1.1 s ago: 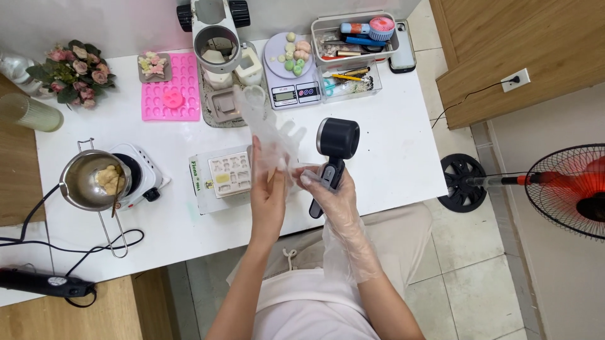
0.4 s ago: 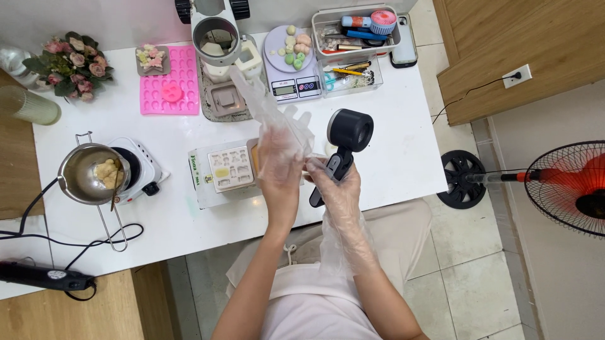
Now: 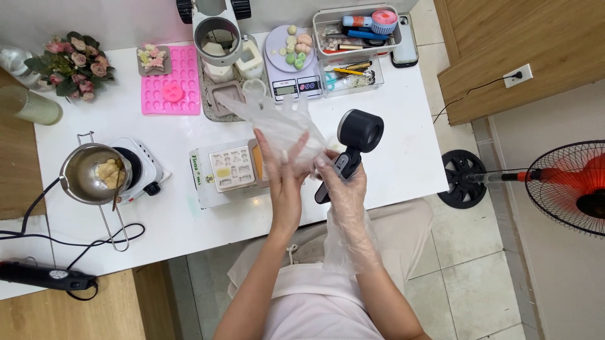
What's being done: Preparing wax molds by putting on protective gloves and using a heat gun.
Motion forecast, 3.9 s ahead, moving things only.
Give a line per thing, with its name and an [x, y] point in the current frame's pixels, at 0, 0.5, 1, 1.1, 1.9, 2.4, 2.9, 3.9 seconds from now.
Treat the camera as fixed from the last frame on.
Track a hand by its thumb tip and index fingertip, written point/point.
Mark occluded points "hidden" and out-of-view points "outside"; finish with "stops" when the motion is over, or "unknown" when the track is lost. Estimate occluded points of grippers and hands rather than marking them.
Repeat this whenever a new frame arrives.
black handheld fan: [353, 150] [354, 148] [333, 154] [333, 155] [374, 160] [365, 167] [353, 170] [350, 169]
clear plastic glove: [286, 130] [300, 158] [289, 133] [277, 143] [332, 160] [331, 157] [329, 152] [329, 152]
left hand: [283, 158]/[257, 132] [286, 161]/[287, 139] [267, 144]/[284, 128] [254, 142]/[281, 122] [331, 191]/[312, 161] [313, 191]/[309, 180] [323, 192]/[322, 195] [321, 190]/[324, 186]
right hand: [321, 162]/[328, 153] [326, 167]/[334, 162] [310, 176]/[318, 167] [309, 177]/[318, 169] [356, 174]/[364, 170] [355, 178]/[361, 170] [352, 175]/[339, 172] [348, 174]/[337, 172]

